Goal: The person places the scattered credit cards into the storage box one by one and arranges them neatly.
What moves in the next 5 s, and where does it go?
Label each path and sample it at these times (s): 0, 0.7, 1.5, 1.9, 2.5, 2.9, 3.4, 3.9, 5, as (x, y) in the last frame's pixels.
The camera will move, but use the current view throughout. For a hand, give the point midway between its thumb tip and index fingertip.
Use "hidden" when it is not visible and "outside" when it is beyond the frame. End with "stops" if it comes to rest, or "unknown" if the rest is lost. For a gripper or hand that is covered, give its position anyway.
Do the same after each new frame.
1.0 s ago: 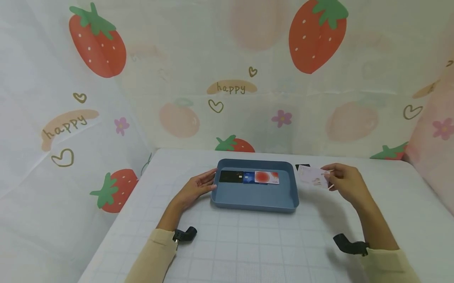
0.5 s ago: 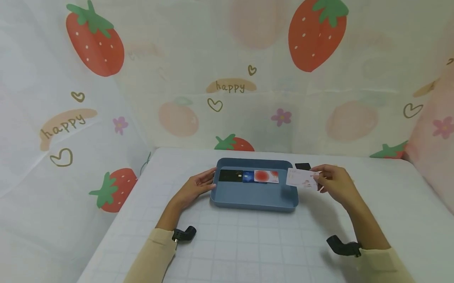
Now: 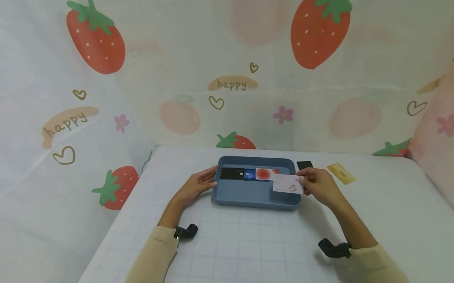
pale pink credit card: (288, 184) (270, 186) (248, 186) (240, 186) (231, 186) stops
right hand: (290, 175) (272, 176) (252, 176) (242, 176) (234, 178) (234, 178) (233, 178) (234, 178) (237, 178)

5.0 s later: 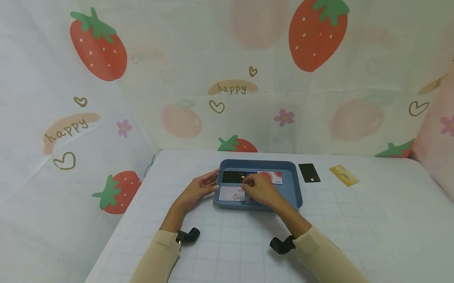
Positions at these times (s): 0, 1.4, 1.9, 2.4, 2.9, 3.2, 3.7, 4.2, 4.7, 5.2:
right hand: (238, 182) (262, 172) (273, 166) (286, 159) (300, 158) (304, 163) (305, 170) (304, 172) stops

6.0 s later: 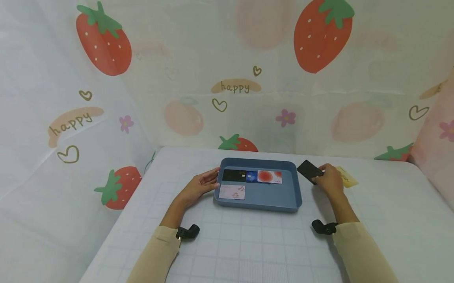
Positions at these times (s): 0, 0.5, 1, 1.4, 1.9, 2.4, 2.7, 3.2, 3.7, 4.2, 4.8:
black credit card: (310, 171) (312, 172) (311, 166) (307, 165) (299, 167) (291, 169) (286, 172) (278, 178) (269, 186) (265, 190) (262, 191)
right hand: (308, 172) (311, 170) (310, 165) (307, 164) (300, 164) (293, 166) (288, 168) (280, 173) (271, 179) (267, 182) (263, 183)

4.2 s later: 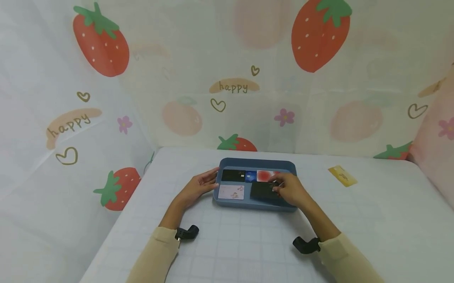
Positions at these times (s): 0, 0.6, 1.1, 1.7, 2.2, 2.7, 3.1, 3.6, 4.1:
right hand: (266, 182) (262, 183) (259, 183) (257, 183) (256, 182) (257, 183) (260, 179) (269, 170) (283, 164)

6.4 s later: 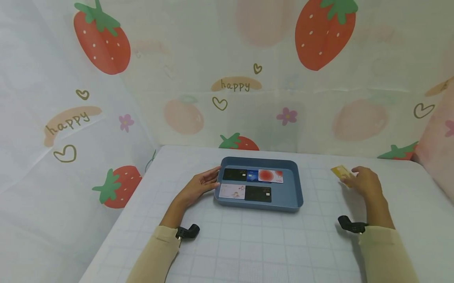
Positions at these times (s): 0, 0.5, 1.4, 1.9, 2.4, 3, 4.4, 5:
gold credit card: (343, 173) (342, 173) (342, 174) (342, 173) (340, 171) (337, 173) (313, 166) (298, 174)
right hand: (338, 173) (339, 176) (339, 174) (338, 175) (336, 171) (336, 168) (310, 162) (297, 169)

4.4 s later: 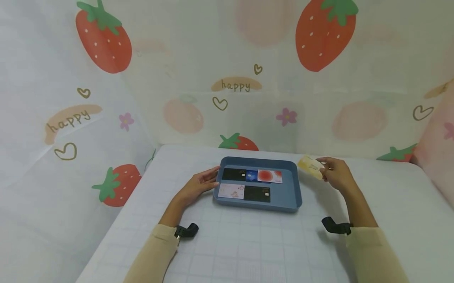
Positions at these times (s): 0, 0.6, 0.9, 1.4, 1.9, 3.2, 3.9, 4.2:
gold credit card: (311, 167) (297, 175) (291, 179) (282, 185) (278, 187) (271, 192) stops
right hand: (310, 163) (296, 170) (291, 174) (282, 178) (278, 179) (270, 184) stops

